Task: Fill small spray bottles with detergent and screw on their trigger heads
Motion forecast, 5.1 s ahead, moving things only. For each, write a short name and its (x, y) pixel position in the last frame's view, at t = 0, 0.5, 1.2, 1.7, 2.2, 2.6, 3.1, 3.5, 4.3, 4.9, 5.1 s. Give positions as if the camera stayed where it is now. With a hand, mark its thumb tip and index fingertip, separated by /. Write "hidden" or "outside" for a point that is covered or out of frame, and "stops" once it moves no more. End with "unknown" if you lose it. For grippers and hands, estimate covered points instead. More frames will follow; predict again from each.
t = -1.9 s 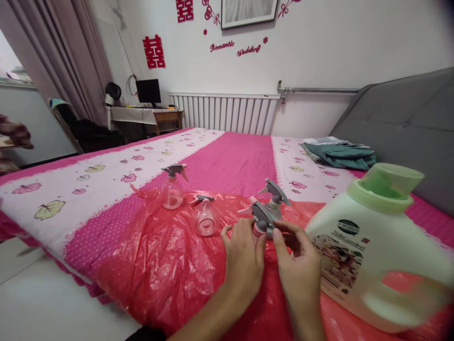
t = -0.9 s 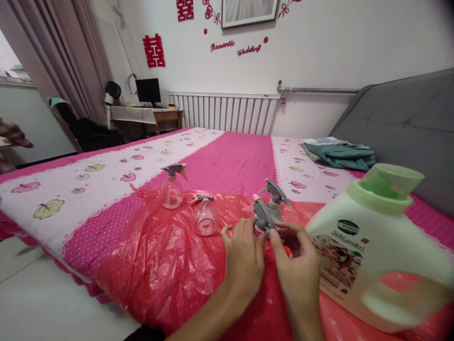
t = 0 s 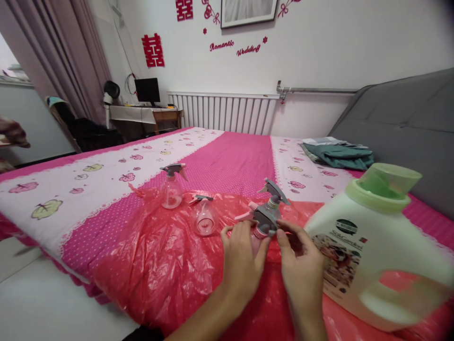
small pink spray bottle: (256, 245) (257, 244) (255, 249) (258, 253) (259, 253) (267, 259) (262, 258) (260, 257) (257, 254) stops
grey and pink trigger head: (264, 220) (263, 217) (263, 217) (271, 227) (270, 225) (284, 246) (279, 236) (278, 235) (272, 231) (273, 236) (271, 235)
left hand: (264, 237)/(263, 229) (258, 234)/(263, 226) (264, 263)/(258, 230) (265, 269)/(260, 236) (265, 270)/(258, 235) (265, 266)/(264, 242) (263, 267)/(259, 238) (261, 265)/(258, 240) (263, 263)/(252, 239) (263, 262)/(253, 239) (259, 257)/(254, 240)
right hand: (279, 229)/(278, 224) (275, 229)/(278, 223) (274, 229)/(276, 220) (266, 233)/(278, 234) (280, 229)/(286, 226) (286, 231)/(292, 231) (288, 227)/(291, 212) (285, 227)/(289, 213) (283, 230)/(292, 223) (277, 238)/(282, 225) (271, 235)/(269, 224)

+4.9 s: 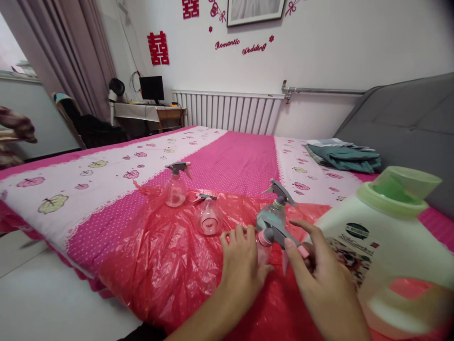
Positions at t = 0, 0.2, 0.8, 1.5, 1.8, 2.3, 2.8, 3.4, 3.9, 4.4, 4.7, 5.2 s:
small pink spray bottle: (262, 255) (262, 255) (261, 256) (263, 257) (265, 262) (269, 259) (269, 265) (266, 259) (264, 257) (263, 257) (264, 257) (261, 255)
grey and pink trigger head: (279, 237) (278, 236) (278, 238) (279, 245) (277, 243) (283, 237) (285, 247) (281, 238) (282, 242) (283, 244) (281, 243) (276, 236)
left hand: (267, 263)/(258, 240) (264, 258)/(258, 240) (262, 260)/(259, 240) (270, 261)/(262, 241) (259, 261)/(266, 245) (264, 266)/(266, 239) (264, 262)/(269, 247) (261, 263)/(266, 240) (265, 260)/(263, 240) (268, 260)/(263, 237) (267, 256)/(263, 240) (266, 249)/(260, 236)
right hand: (284, 239)/(288, 226) (279, 237)/(275, 225) (303, 242)/(283, 227) (280, 252)/(269, 230) (273, 242)/(277, 235) (269, 233)/(278, 238) (279, 249)/(271, 236) (271, 240)/(273, 234) (265, 240)/(272, 221) (280, 254)/(270, 224) (273, 248)/(270, 224) (273, 242)/(271, 220)

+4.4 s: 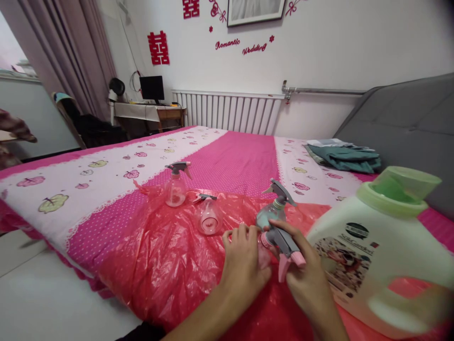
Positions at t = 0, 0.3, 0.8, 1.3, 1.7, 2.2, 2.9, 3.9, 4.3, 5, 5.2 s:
small pink spray bottle: (263, 257) (264, 257) (261, 254) (260, 254) (262, 257) (263, 258) (263, 257) (262, 254) (259, 254) (275, 270) (276, 271)
grey and pink trigger head: (283, 243) (281, 242) (276, 236) (275, 237) (275, 236) (273, 234) (271, 233) (269, 229) (266, 228) (301, 239) (302, 239)
left hand: (268, 260)/(263, 237) (267, 256)/(263, 239) (266, 248)/(260, 235) (263, 248)/(259, 238) (259, 251)/(261, 242) (262, 250)/(264, 240) (259, 256)/(264, 242) (262, 258)/(272, 242) (263, 258)/(267, 234) (286, 301)/(280, 246) (284, 302)/(277, 252)
right hand: (280, 253)/(270, 224) (273, 248)/(270, 224) (273, 241)/(271, 219) (272, 238)/(270, 219) (266, 236)/(274, 221) (268, 237)/(270, 215) (265, 237)/(272, 223) (265, 236)/(271, 221) (264, 235)/(270, 220) (297, 245)/(302, 223) (295, 245)/(299, 222)

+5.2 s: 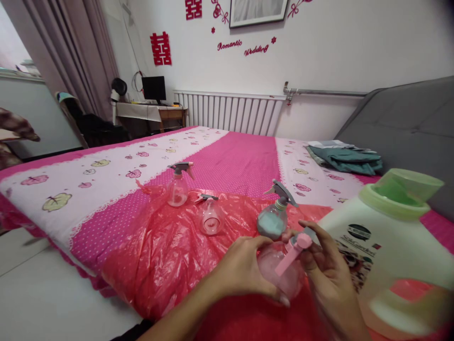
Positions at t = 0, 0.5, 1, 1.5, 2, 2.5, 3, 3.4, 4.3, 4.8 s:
small pink spray bottle: (278, 271) (278, 272) (276, 270) (277, 267) (277, 267) (277, 267) (277, 267) (277, 267) (274, 266) (254, 240)
grey and pink trigger head: (304, 240) (297, 236) (286, 236) (290, 232) (286, 231) (286, 230) (287, 230) (287, 230) (285, 230) (263, 210)
left hand: (286, 302)/(279, 252) (290, 301)/(277, 255) (289, 298)/(279, 249) (295, 302)/(283, 240) (297, 301)/(284, 241) (296, 298)/(273, 235) (301, 300)/(280, 242) (300, 296)/(282, 244) (295, 293)/(281, 242) (268, 251)/(257, 230)
right hand: (298, 246)/(301, 223) (293, 244)/(297, 221) (287, 245)/(290, 225) (285, 241)/(298, 224) (283, 242)/(294, 226) (281, 240)/(293, 226) (282, 240)/(294, 227) (282, 241)/(293, 227) (279, 241)/(291, 227) (275, 233)/(285, 211)

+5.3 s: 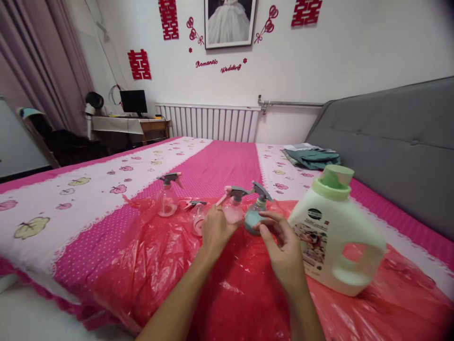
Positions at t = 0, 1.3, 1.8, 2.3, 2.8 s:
small clear pink spray bottle: (199, 223) hidden (201, 231) (198, 228) (198, 233)
grey trigger head with tube: (198, 204) (198, 204) (197, 203) (197, 198) (199, 194)
left hand: (241, 219)/(228, 204) (213, 218)/(209, 204) (204, 213)/(199, 204) (198, 209)/(193, 204) (197, 220)/(194, 215)
right hand: (261, 223)/(260, 215) (241, 248)/(243, 246) (219, 247)/(223, 245) (204, 245)/(211, 238) (193, 242)/(203, 228)

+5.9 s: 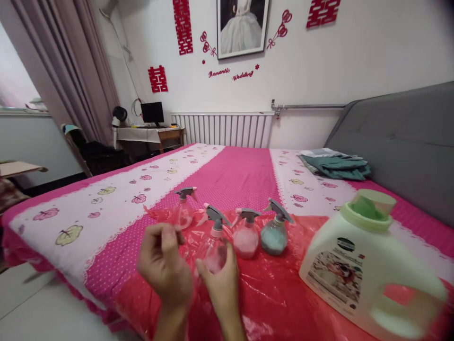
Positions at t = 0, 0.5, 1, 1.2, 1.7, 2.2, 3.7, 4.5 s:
small clear pink spray bottle: (214, 253) (215, 254) (220, 256) (224, 256) (218, 269) (221, 261) (225, 261) (227, 258)
grey trigger head with tube: (216, 217) (212, 221) (208, 222) (209, 223) (210, 225) (207, 227) (184, 216) (153, 220)
left hand: (172, 228)/(179, 239) (212, 234)/(215, 231) (219, 232)/(221, 230) (221, 232)/(219, 229) (215, 234)/(221, 233) (223, 234)/(210, 239) (198, 222)/(195, 213) (166, 218)/(164, 213)
right hand: (207, 249)/(221, 240) (208, 257)/(222, 238) (225, 263)/(227, 237) (230, 260)/(229, 238) (211, 276)/(222, 244) (232, 271)/(230, 248) (219, 268)/(233, 242) (221, 266)/(235, 242)

